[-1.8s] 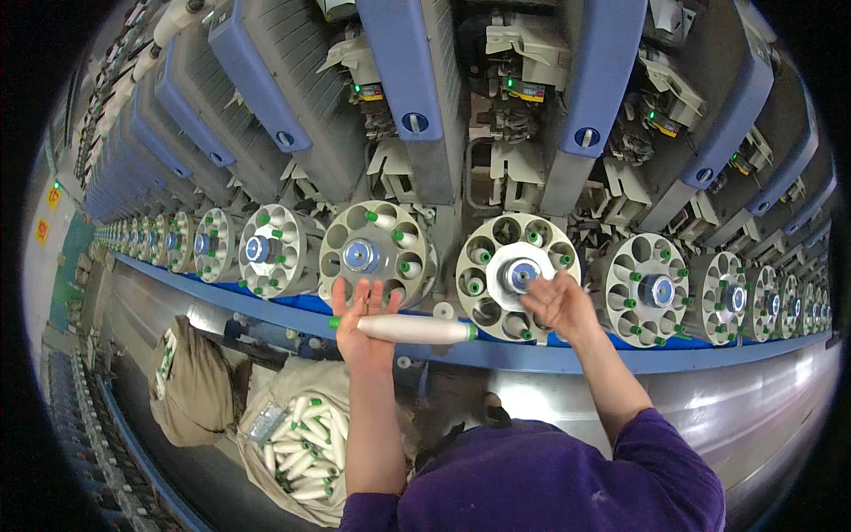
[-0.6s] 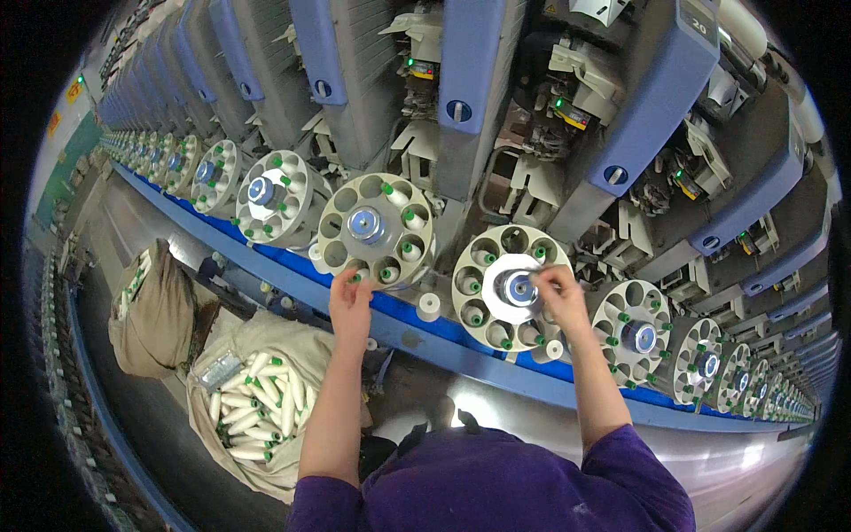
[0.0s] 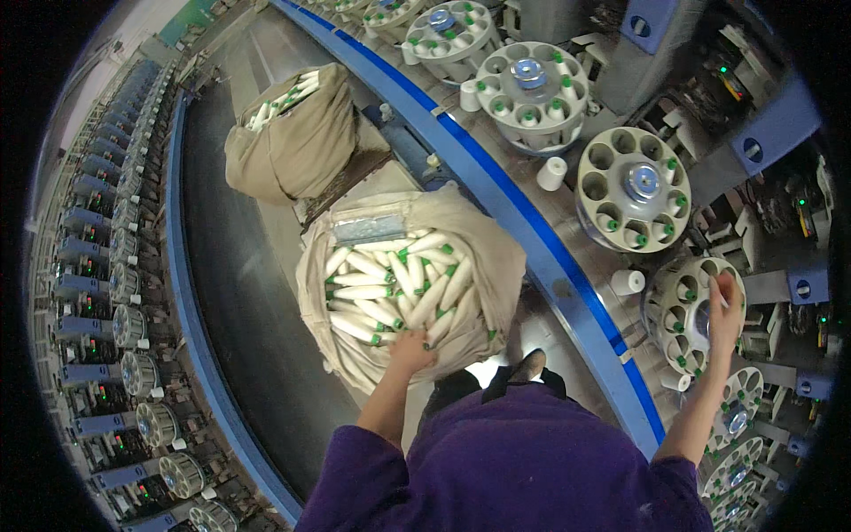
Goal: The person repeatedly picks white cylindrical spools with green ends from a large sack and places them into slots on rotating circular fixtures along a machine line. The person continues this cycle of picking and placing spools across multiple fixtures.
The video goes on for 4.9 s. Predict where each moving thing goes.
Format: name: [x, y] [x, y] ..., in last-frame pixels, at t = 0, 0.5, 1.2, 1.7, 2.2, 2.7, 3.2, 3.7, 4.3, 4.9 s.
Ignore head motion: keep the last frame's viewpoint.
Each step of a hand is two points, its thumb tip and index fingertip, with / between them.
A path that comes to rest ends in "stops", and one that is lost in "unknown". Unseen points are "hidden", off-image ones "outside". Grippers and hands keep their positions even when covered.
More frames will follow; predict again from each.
bunch of white spools with green ends: hidden [369, 299] [379, 296] [447, 253] [549, 136] [565, 113] [541, 94] [547, 106] [573, 121] [628, 148]
wide-open beige sack of spools: [406, 286] [425, 121] stops
left hand: [433, 353]/[423, 341] [354, 303]/[355, 306] [355, 268]/[363, 269] [423, 183]/[438, 198] [488, 74]/[524, 88] [537, 42]/[558, 63] [487, 35]/[518, 46] [498, 51]/[525, 61] [538, 59]/[564, 73] [656, 148]/[649, 179]
right hand: [707, 284]/[710, 279] [459, 292]/[469, 297] [449, 277]/[445, 277] [576, 202]/[551, 184] [717, 187]/[704, 195] [642, 145]/[635, 156] [702, 194]/[691, 196] [607, 171]/[606, 176] [625, 188]/[614, 200] [674, 150]/[661, 152]

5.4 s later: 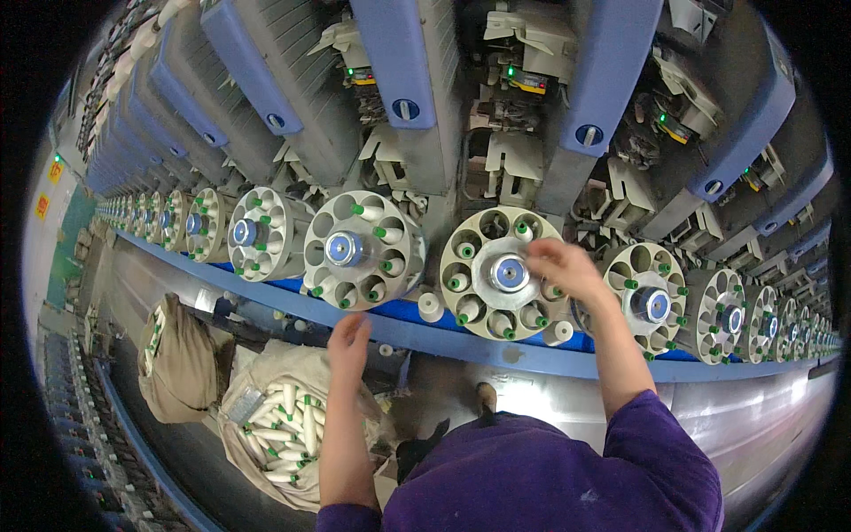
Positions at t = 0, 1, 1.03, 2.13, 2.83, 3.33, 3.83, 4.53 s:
bunch of white spools with green ends: hidden hidden hidden [291, 404] [250, 352] [251, 286] [244, 275] [279, 252]
wide-open beige sack of spools: [295, 426] [250, 429] [255, 427] [242, 404] stops
left hand: [368, 324]/[357, 312] [329, 461]/[328, 464] [329, 462]/[329, 466] [293, 408]/[287, 398] [214, 332]/[224, 332] [211, 286]/[223, 274] [209, 269]/[221, 258] [270, 245]/[275, 232]
right hand: [534, 263]/[535, 254] [327, 388]/[327, 377] [334, 387]/[334, 375] [346, 382]/[348, 396] [322, 365]/[315, 389] [299, 296]/[300, 289] [428, 219]/[433, 204] [362, 259]/[360, 272]

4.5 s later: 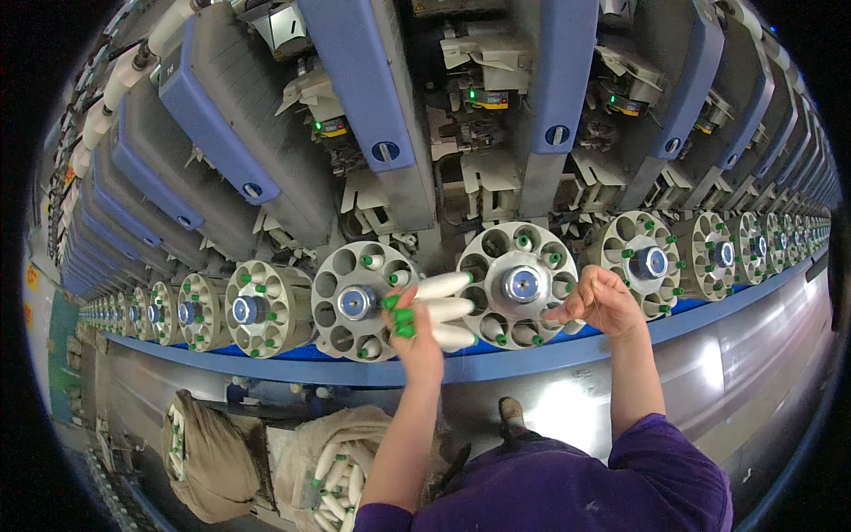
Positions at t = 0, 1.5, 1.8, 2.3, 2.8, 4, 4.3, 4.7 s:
bunch of white spools with green ends: hidden [358, 472] [332, 494] [306, 485] [259, 400] [284, 314] [294, 340] [283, 359]
left hand: [420, 307]/[416, 290] [372, 474]/[365, 465] [336, 491]/[328, 483] [294, 464]/[298, 455] [225, 394]/[236, 387] [275, 309]/[281, 300] [291, 320]/[293, 293] [254, 334]/[253, 319]
right hand: [604, 282]/[595, 297] [422, 445]/[422, 436] [399, 440]/[398, 421] [326, 433]/[331, 417] [385, 368]/[390, 382] [430, 290]/[429, 303] [348, 350]/[350, 352] [351, 369]/[371, 377]

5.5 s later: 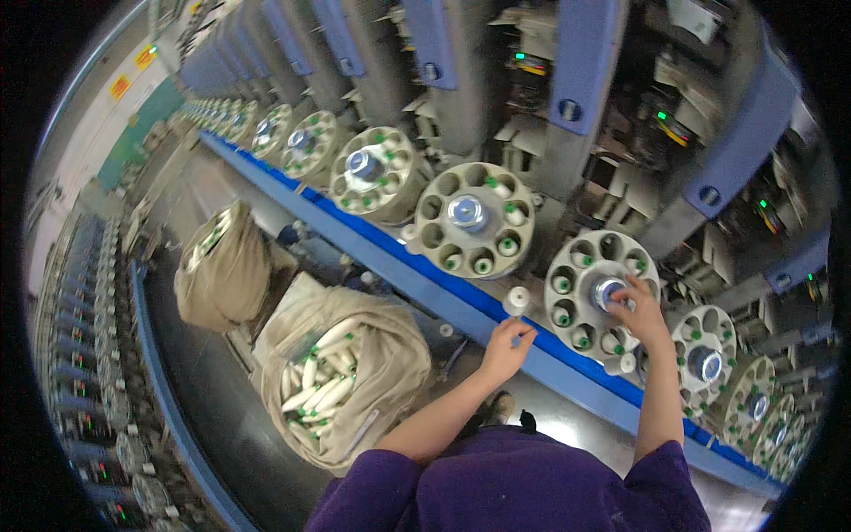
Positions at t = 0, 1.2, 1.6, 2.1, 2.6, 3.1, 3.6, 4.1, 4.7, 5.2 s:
bunch of white spools with green ends: hidden [327, 408] [310, 392] [309, 322] [312, 210] [324, 191] [365, 189] [415, 195] [372, 218] [439, 243]
left hand: [529, 335]/[527, 331] [305, 403]/[308, 412] [295, 370]/[304, 371] [284, 294]/[299, 293] [276, 201]/[295, 193] [295, 176]/[313, 171] [350, 172]/[364, 169] [417, 194]/[420, 170] [355, 184]/[359, 179] [427, 227]/[427, 211]
right hand: [623, 300]/[626, 297] [358, 407]/[341, 387] [353, 384]/[359, 372] [334, 310]/[333, 329] [441, 206]/[437, 198] [542, 220]/[534, 215] [452, 226]/[446, 236] [401, 234]/[398, 247] [494, 229]/[478, 246] [491, 198]/[494, 202]

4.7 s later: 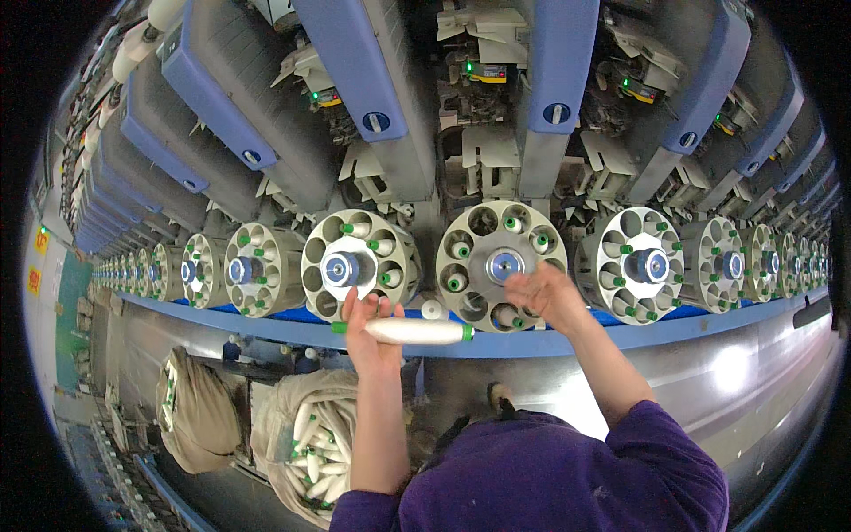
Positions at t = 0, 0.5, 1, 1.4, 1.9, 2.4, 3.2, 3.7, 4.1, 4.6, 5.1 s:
bunch of white spools with green ends: [407, 330] [473, 307] [473, 307] hidden hidden hidden hidden hidden hidden hidden hidden
bunch of white spools with green ends: hidden hidden hidden hidden hidden [344, 463] [297, 453] [227, 357] [242, 316] [260, 289] [288, 309]
left hand: [359, 301]/[355, 291] [450, 298]/[438, 281] [456, 288]/[453, 289] [411, 291]/[415, 290] [330, 477]/[330, 478] [334, 460]/[325, 478] [263, 436]/[277, 429] [196, 362]/[205, 349] [204, 316]/[213, 306] [240, 281]/[246, 274] [283, 290]/[274, 256]
right hand: [534, 269]/[528, 293] [524, 241]/[522, 242] [501, 246]/[500, 242] [530, 248]/[533, 253] [402, 332]/[397, 323] [328, 430]/[314, 427] [307, 448]/[318, 446] [345, 297]/[348, 310] [290, 289]/[299, 298] [436, 232]/[421, 251] [340, 294]/[350, 307]

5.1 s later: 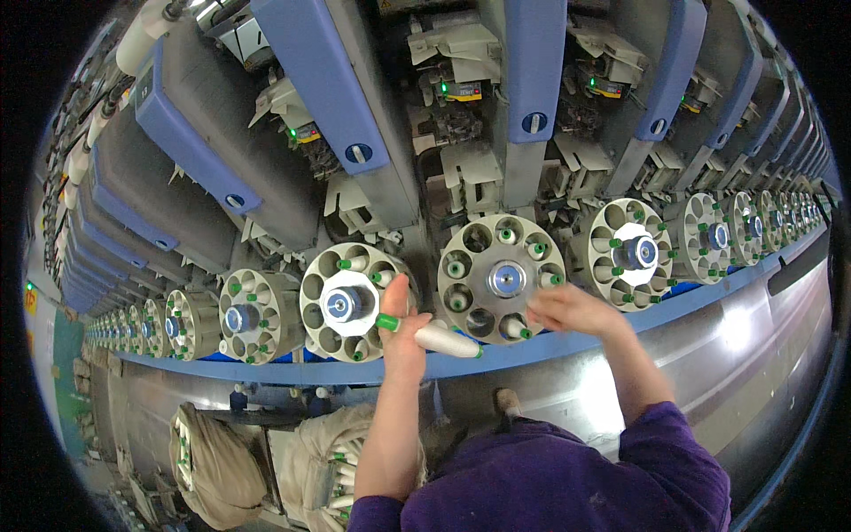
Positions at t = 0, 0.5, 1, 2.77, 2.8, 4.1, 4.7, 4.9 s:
bunch of white spools with green ends: [436, 339] [414, 358] [440, 348] hidden hidden hidden hidden hidden
bunch of white spools with green ends: hidden hidden hidden [394, 512] [394, 512] [254, 409] [227, 347] [238, 347]
left hand: [428, 317]/[401, 278] [369, 339]/[349, 328] [371, 337]/[368, 324] [388, 513]/[392, 521] [387, 512]/[392, 520] [211, 391]/[224, 384] [192, 343]/[201, 333] [190, 342]/[200, 336]
right hand: [518, 305]/[517, 319] [497, 340]/[497, 340] [520, 316]/[506, 317] [395, 471]/[391, 473] [397, 468]/[394, 470] [267, 385]/[275, 401] [300, 291]/[299, 293] [277, 318]/[284, 315]

